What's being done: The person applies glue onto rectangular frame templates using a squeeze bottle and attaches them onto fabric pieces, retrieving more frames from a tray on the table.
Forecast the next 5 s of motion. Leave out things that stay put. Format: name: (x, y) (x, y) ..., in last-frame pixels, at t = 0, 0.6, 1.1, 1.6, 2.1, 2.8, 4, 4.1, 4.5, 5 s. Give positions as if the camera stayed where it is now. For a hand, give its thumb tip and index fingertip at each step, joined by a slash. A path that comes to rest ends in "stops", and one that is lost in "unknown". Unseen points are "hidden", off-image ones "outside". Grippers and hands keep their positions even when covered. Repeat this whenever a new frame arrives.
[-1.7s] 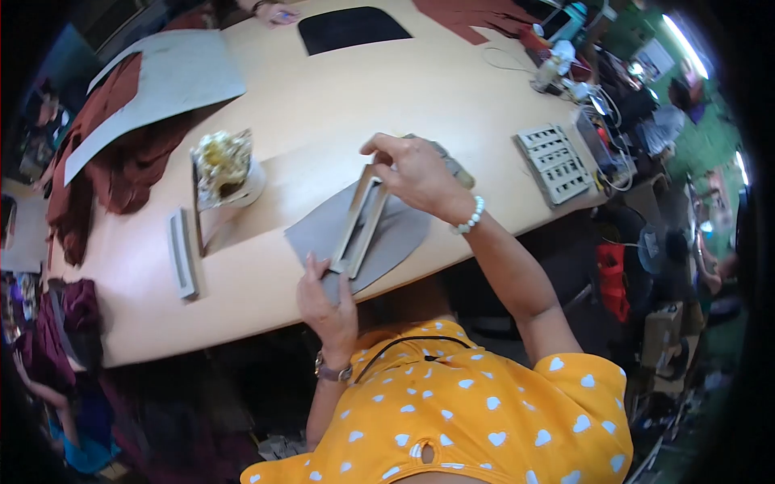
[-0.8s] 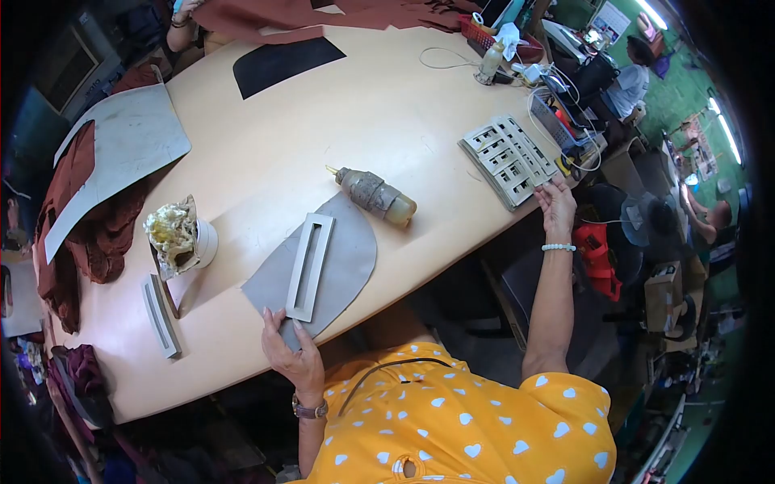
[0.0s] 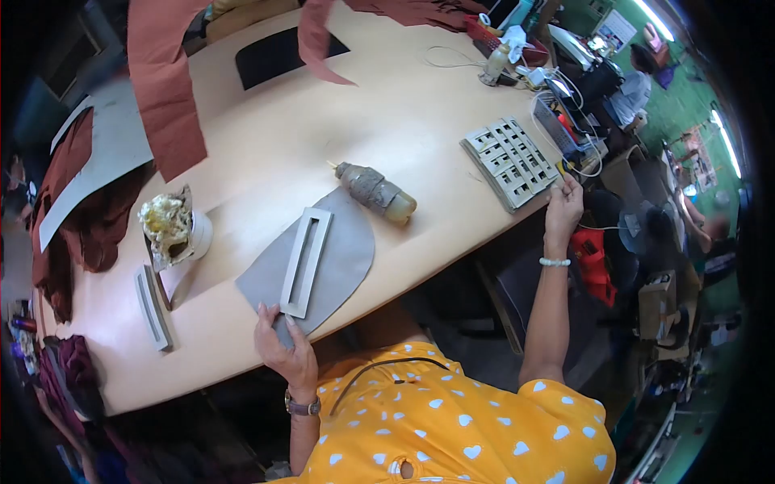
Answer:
tape-wrapped glue squeeze bottle: (375, 192) (371, 190) (350, 207) (348, 205) (340, 221) (321, 296) (378, 204) (376, 208) (348, 273) (349, 295)
left hand: (286, 322)/(260, 303) (302, 318)/(256, 303) (302, 317)/(255, 302) (301, 317)/(257, 303) (301, 318)/(254, 304) (304, 320)/(242, 306) (302, 317)/(248, 303) (302, 317)/(248, 303) (281, 323)/(246, 306) (272, 329)/(243, 306)
right hand: (551, 182)/(560, 172) (385, 212)/(405, 175) (376, 208)/(394, 172) (374, 200)/(387, 170) (365, 212)/(376, 183) (346, 280)/(347, 249) (400, 201)/(410, 176) (399, 205)/(407, 179) (372, 272)/(381, 235) (378, 278)/(371, 252)

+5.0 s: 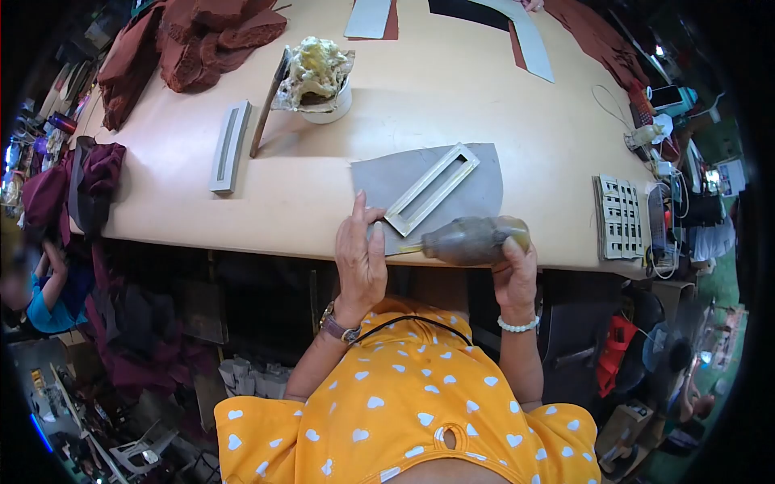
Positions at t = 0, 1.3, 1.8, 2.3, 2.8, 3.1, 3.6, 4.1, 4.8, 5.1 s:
tape-wrapped glue squeeze bottle: (472, 241) (388, 115) (360, 111) (354, 113) (504, 107) (543, 166) (541, 185) stops
grey slotted rectangular frame: (431, 189) (431, 189) (431, 189) (431, 189) (431, 189) (431, 189) (432, 188) (432, 186) (605, 156) (627, 199)
left hand: (378, 230)/(358, 191) (333, 113)/(271, 77) (332, 110)/(264, 78) (333, 115)/(259, 82) (331, 117)/(262, 82) (329, 134)/(249, 96) (410, 240)/(370, 182) (402, 236)/(368, 184) stops
right hand: (505, 241)/(505, 216) (391, 131)/(407, 104) (373, 155)/(339, 115) (349, 123)/(364, 98) (517, 134)/(519, 107) (545, 182)/(561, 165) (481, 164)/(477, 149) (482, 155)/(479, 148) (646, 162)/(639, 156) (648, 237)/(649, 232)

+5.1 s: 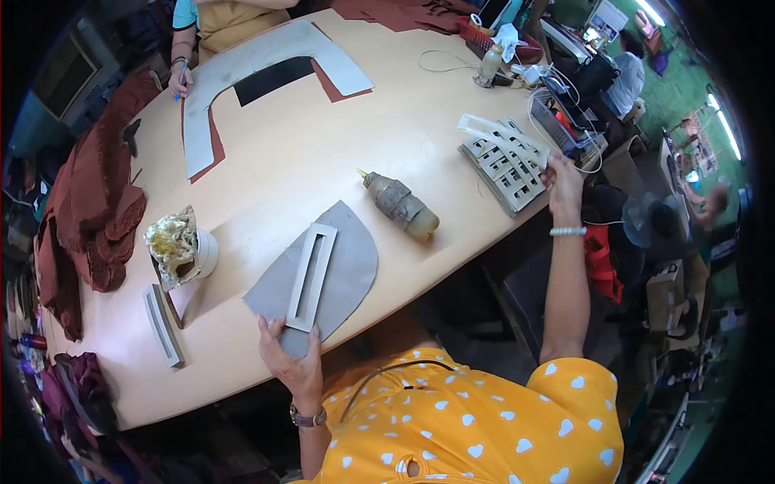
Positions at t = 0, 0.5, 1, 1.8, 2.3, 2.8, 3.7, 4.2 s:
tape-wrapped glue squeeze bottle: (401, 204) (401, 204) (401, 204) (401, 204) (406, 197) (377, 210) (366, 206) (366, 205)
grey slotted rectangular frame: (504, 140) (503, 168) (491, 175) stops
left hand: (312, 333)/(258, 316) (308, 333)/(262, 317) (422, 477)/outside (345, 461)/(367, 478) (293, 331)/(270, 322) (308, 331)/(260, 317) stops
right hand: (548, 157)/(547, 150) (534, 198)/(538, 190) (440, 220)/(448, 198) (409, 224)/(419, 199) (416, 213)/(429, 188) (404, 202)/(400, 188) (383, 204)/(393, 177) (382, 204)/(391, 173)

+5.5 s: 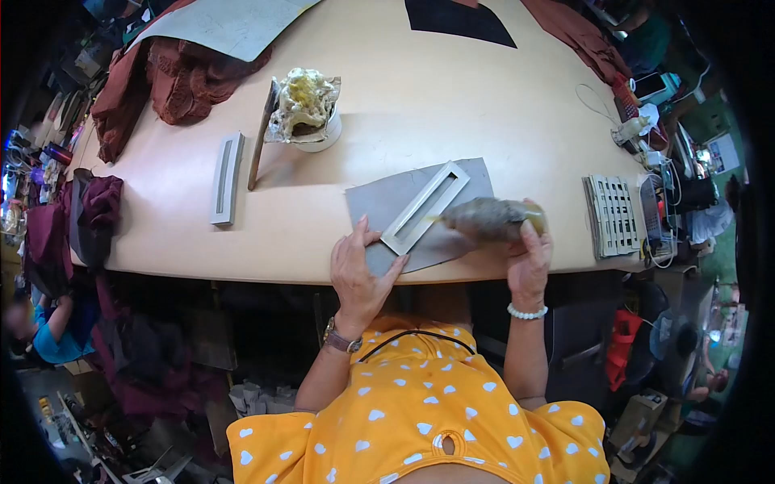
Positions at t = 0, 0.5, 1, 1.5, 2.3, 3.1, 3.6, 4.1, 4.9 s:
tape-wrapped glue squeeze bottle: (490, 219) (524, 192) (481, 233) (535, 210) (514, 189) (514, 189) (514, 189) (514, 189) (517, 184)
grey slotted rectangular frame: (425, 208) (425, 208) (425, 208) (425, 208) (424, 207) (613, 169) (607, 186) stops
right hand: (521, 224)/(526, 200) (545, 201)/(556, 184) (505, 240)/(519, 216) (556, 224)/(546, 205) (467, 179)/(465, 171) (645, 163)/(641, 163) (636, 184)/(633, 187) (538, 191)/(554, 172) (534, 188)/(546, 176)

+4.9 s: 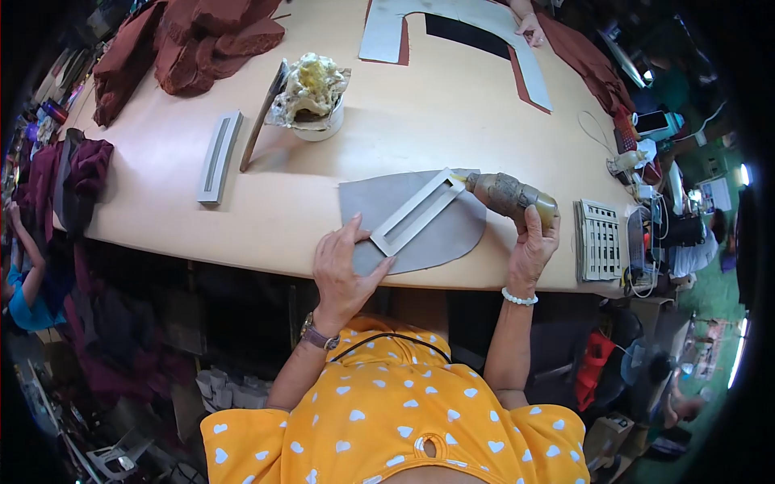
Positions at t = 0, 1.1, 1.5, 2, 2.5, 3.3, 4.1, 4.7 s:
tape-wrapped glue squeeze bottle: (512, 200) (474, 214) (436, 249) (519, 211) (493, 226) (522, 198) (510, 205) (510, 205)
grey slotted rectangular frame: (418, 213) (418, 213) (418, 213) (418, 213) (418, 213) (418, 213) (419, 210) (535, 192)
right hand: (529, 206)/(542, 196) (491, 223)/(509, 207) (457, 259)/(477, 235) (540, 221)/(546, 212) (510, 235)/(524, 223) (536, 224)/(538, 228) (469, 188)/(464, 182) (588, 184)/(580, 180)

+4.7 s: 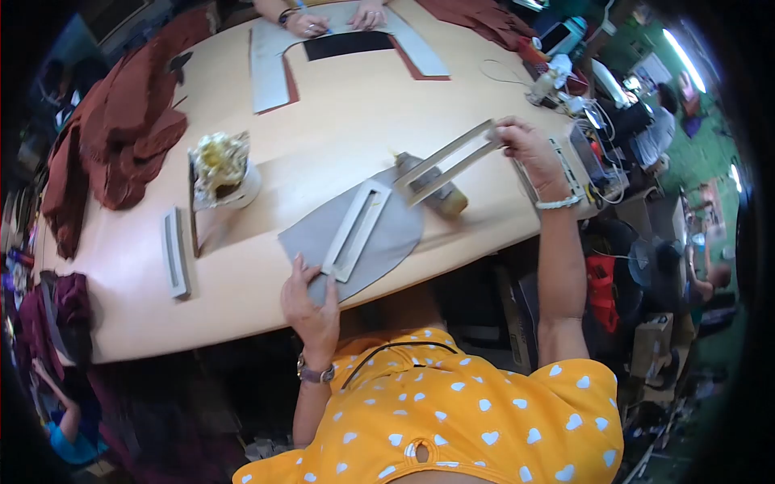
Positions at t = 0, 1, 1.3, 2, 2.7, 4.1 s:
grey slotted rectangular frame: (449, 162) (546, 172) stops
right hand: (499, 128)/(491, 128) (571, 157)/(571, 161) (569, 132)/(563, 134) (658, 416)/(643, 425) (526, 177)/(536, 177) (456, 181)/(462, 161)

